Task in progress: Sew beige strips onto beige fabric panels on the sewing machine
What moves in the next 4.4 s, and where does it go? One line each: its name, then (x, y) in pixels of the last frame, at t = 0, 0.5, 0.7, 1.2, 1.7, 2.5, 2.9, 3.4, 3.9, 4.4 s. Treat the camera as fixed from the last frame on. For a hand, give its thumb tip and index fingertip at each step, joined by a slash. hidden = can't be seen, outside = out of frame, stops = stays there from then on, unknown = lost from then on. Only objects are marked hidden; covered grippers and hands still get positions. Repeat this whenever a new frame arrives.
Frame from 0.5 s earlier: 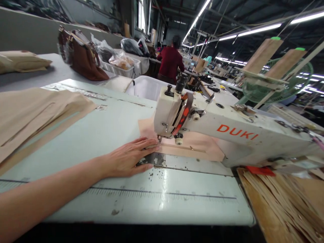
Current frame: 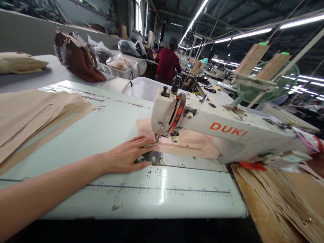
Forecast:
beige fabric panel with sewn zipper strip: (186, 143) (184, 142) (186, 140) (185, 142) (185, 143) (172, 195) (182, 204) (184, 211) (183, 186) (182, 189)

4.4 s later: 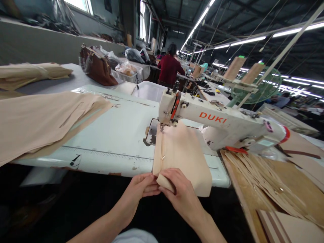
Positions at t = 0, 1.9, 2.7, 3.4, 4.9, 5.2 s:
beige fabric panel with sewn zipper strip: (180, 157) (179, 145) (180, 148) (181, 148) (181, 135) (182, 136)
left hand: (159, 173)/(162, 181) (154, 145)/(164, 137) (155, 149)/(163, 145) (152, 153)/(164, 146) (159, 144)/(166, 132) (158, 144)/(166, 132)

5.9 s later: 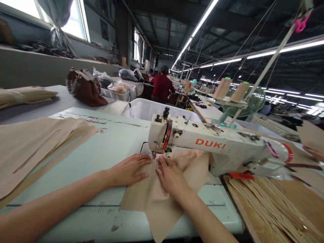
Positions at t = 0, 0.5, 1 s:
beige fabric panel with sewn zipper strip: (170, 189) (176, 189) (177, 184)

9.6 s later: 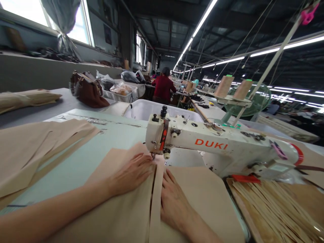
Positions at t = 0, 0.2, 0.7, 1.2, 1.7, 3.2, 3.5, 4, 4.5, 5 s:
beige fabric panel with zipper strip along edge: (200, 202) (197, 202) (197, 207) (196, 206) (197, 197) (201, 216) (197, 213) (191, 210) (192, 215) (195, 207)
beige fabric panel with slit: (119, 199) (117, 198) (114, 202) (113, 202) (119, 193) (108, 222) (91, 226) (93, 226) (88, 223) (103, 220)
left hand: (149, 174)/(154, 168) (147, 177)/(149, 167) (144, 186)/(151, 171) (142, 187)/(151, 174) (148, 191)/(153, 170) outside (112, 233)/(134, 203) (122, 236)/(140, 219) outside/(139, 225) outside
right hand: (156, 198)/(145, 184) (157, 194)/(146, 180) (156, 193)/(147, 177) (155, 194)/(147, 177) (158, 179)/(153, 167) outside (159, 203)/(150, 196) outside/(138, 242) outside outside

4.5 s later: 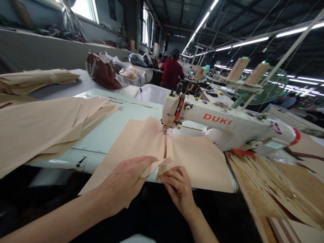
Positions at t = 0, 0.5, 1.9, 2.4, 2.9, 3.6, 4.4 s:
beige fabric panel with zipper strip along edge: (196, 163) (199, 161) (199, 150) (199, 147) (197, 143) (195, 137) (195, 133)
beige fabric panel with slit: (131, 155) (135, 160) (139, 146) (140, 141) (141, 142) (145, 130) (147, 122)
left hand: (145, 170)/(161, 163) (137, 191)/(163, 183) unknown
right hand: (164, 181)/(159, 177) (169, 182)/(166, 191) (170, 148)/(162, 141) (169, 137)/(168, 135) unknown

